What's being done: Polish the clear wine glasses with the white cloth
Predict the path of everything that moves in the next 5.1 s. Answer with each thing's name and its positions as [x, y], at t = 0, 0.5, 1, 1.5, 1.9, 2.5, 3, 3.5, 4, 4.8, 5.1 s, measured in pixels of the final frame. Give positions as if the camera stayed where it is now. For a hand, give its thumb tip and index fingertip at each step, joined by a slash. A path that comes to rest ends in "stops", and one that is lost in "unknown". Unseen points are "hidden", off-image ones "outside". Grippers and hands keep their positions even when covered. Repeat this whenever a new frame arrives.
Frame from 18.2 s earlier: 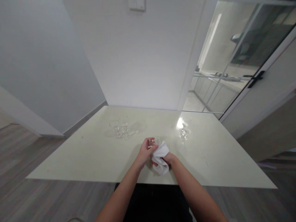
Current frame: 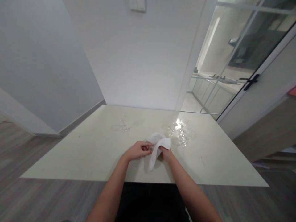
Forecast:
white cloth: [158, 146] [157, 148] [157, 148] [157, 149] [155, 153] [154, 150] [155, 148] [155, 156] stops
left hand: [151, 151]/[153, 146] [148, 144]/[148, 144] [146, 140]/[146, 141] [147, 145]/[146, 146] [142, 139]/[142, 144] [144, 146]/[144, 150] [139, 137]/[140, 143] [140, 142]/[140, 148] [141, 143]/[140, 148] [141, 142]/[140, 148] [139, 138]/[141, 146]

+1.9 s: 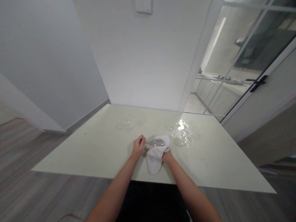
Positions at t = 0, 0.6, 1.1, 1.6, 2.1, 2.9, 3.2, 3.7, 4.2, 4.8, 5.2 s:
white cloth: [157, 154] [157, 150] [157, 148] [157, 156] [158, 157] [157, 157] [157, 156] [160, 147] [158, 159] [156, 158] [155, 152]
clear wine glass: [156, 144] [154, 148] [153, 142] [155, 149] [156, 150] [155, 149] [154, 147] [155, 147] [153, 144] [152, 142] [146, 138]
left hand: [145, 138]/[144, 144] [147, 146]/[146, 150] [142, 137]/[142, 143] [143, 142]/[142, 148] [144, 143]/[143, 148] [143, 142]/[143, 148] [142, 138]/[143, 146] [154, 143]/[154, 147] [153, 147]/[154, 139] [152, 146]/[153, 136] [147, 139]/[146, 134]
right hand: [154, 152]/[154, 148] [161, 141]/[160, 140] [162, 142]/[160, 140] [156, 150]/[155, 149] [156, 148]/[156, 149] [156, 149]/[155, 149] [156, 150]/[154, 147] [160, 143]/[160, 140] [152, 156]/[150, 151] [150, 154]/[150, 151] [153, 146]/[152, 145]

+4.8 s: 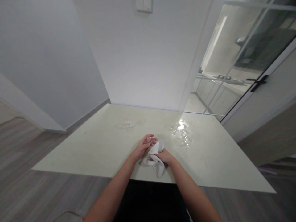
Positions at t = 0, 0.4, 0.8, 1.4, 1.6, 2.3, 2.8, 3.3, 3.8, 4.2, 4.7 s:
white cloth: [156, 157] [155, 152] [156, 149] [159, 146] [154, 153] [152, 151] [152, 151] [151, 151] [154, 153] [155, 151] [156, 150]
clear wine glass: [152, 141] [146, 137] [144, 135] [143, 132] [152, 126] [178, 132] stops
clear wine glass: [128, 121] [128, 121] [128, 121] [128, 121] [128, 121] [128, 121] [128, 121] [128, 121] [128, 121] [130, 123] [156, 140]
left hand: [152, 145]/[153, 136] [147, 139]/[146, 133] [141, 136]/[140, 129] [148, 137]/[139, 126] [157, 131]/[150, 119] [181, 134]/[179, 123] [182, 133]/[177, 124] [183, 133]/[177, 125] [140, 122]/[127, 118] [137, 123]/[129, 118] [158, 146]/[156, 137]
right hand: [150, 154]/[150, 151] [153, 146]/[152, 144] [159, 141]/[157, 138] [162, 138]/[159, 137] [153, 147]/[151, 144] [152, 152]/[151, 151] [152, 150]/[151, 149] [152, 150]/[152, 149] [152, 146]/[150, 145] [156, 142]/[152, 142] unknown

